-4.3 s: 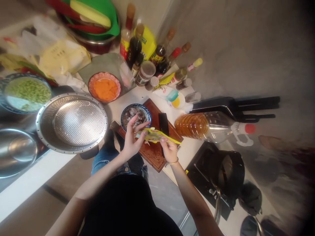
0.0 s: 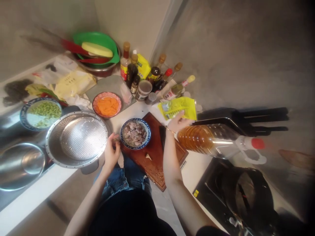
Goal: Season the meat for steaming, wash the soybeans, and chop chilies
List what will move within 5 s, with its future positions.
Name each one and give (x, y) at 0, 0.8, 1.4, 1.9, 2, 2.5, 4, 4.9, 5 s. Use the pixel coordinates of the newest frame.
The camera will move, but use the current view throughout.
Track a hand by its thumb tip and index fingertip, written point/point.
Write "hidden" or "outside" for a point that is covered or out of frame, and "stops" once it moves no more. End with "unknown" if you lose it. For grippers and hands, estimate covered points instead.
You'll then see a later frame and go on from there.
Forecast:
yellow seasoning packet: (179, 108) (154, 143) (150, 139) (150, 145) (150, 146) (150, 141) (143, 148) (167, 110) (166, 108)
left hand: (117, 142)/(115, 134) (120, 145)/(119, 136) (120, 145)/(120, 136) (137, 142)/(132, 135) (138, 142)/(132, 136) (133, 142)/(123, 132) (136, 141)/(126, 133) (134, 141)/(120, 125) (132, 140)/(119, 124)
right hand: (183, 113)/(178, 108) (157, 139)/(156, 137) (151, 135)/(151, 134) (152, 136)/(152, 140) (152, 137)/(152, 141) (151, 135)/(152, 138) (147, 141)/(147, 146) (171, 114)/(168, 112) unknown

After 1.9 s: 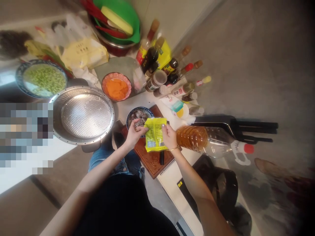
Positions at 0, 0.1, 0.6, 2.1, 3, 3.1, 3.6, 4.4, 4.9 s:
yellow seasoning packet: (156, 134) (156, 136) (155, 131) (148, 136) (176, 105) (175, 103) (172, 94) stops
small white bowl with egg: (183, 111) (183, 111) (183, 111) (183, 111) (183, 111) (183, 111) (183, 111) (172, 121) (154, 123)
left hand: (147, 128)/(140, 121) (148, 128)/(141, 122) (141, 128)/(131, 117) (145, 128)/(133, 119) (145, 127)/(133, 108) (143, 125)/(132, 108) (131, 124)/(122, 111) (128, 128)/(121, 117) (124, 129)/(118, 117)
right hand: (163, 125)/(160, 130) (162, 127)/(159, 131) (161, 124)/(159, 128) (156, 129)/(154, 134) (182, 108)/(179, 107) unknown

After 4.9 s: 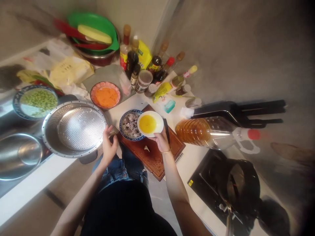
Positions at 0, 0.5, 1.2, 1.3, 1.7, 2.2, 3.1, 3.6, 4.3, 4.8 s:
small white bowl with egg: (150, 124) (148, 123) (148, 128) (146, 127) (148, 123) (154, 124) (156, 127) (154, 127) (157, 126) (159, 123)
left hand: (116, 136)/(108, 125) (114, 136)/(109, 125) (116, 135)/(111, 125) (116, 135)/(110, 125) (117, 134)/(112, 124) (118, 133)/(113, 123) (118, 134)/(113, 123) (118, 129)/(116, 118) (135, 117)/(133, 102) (138, 124)/(129, 113)
right hand: (154, 133)/(159, 120) (150, 132)/(158, 117) (151, 137)/(156, 121) (150, 136)/(154, 121) (150, 132)/(156, 117) (157, 133)/(154, 125) (156, 135)/(154, 127) (151, 136)/(150, 128) (156, 136)/(154, 128) (156, 134)/(154, 125)

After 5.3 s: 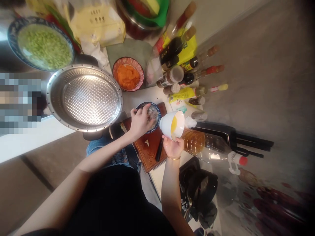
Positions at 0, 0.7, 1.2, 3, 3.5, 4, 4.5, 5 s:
small white bowl with egg: (172, 125) (174, 124) (172, 126) hidden hidden (199, 119) stops
left hand: (153, 119)/(150, 106) (157, 121)/(152, 110) (160, 120)/(154, 109) (142, 120)/(142, 107) (144, 123)/(146, 110) (142, 123)/(141, 109) (163, 133)/(163, 118) (187, 232)/(198, 213)

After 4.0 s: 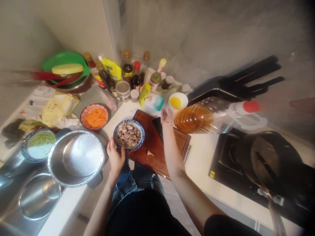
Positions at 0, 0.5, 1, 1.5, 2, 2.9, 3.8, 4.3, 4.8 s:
left hand: (123, 147)/(113, 138) (117, 155)/(120, 138) outside/(236, 219) outside outside unknown
right hand: (168, 110)/(168, 110) (154, 146)/(152, 138) outside/(226, 231) outside unknown

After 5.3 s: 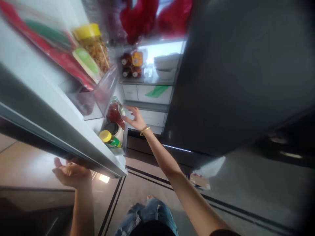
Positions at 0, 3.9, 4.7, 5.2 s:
jar of red chili sauce: (116, 113) outside (25, 99) (28, 98)
left hand: (57, 166)/(61, 154) outside (2, 96)/(10, 96) (12, 93)/(17, 94)
right hand: (121, 118)/(124, 108) outside (20, 100)/(25, 98) (24, 97)/(28, 96)

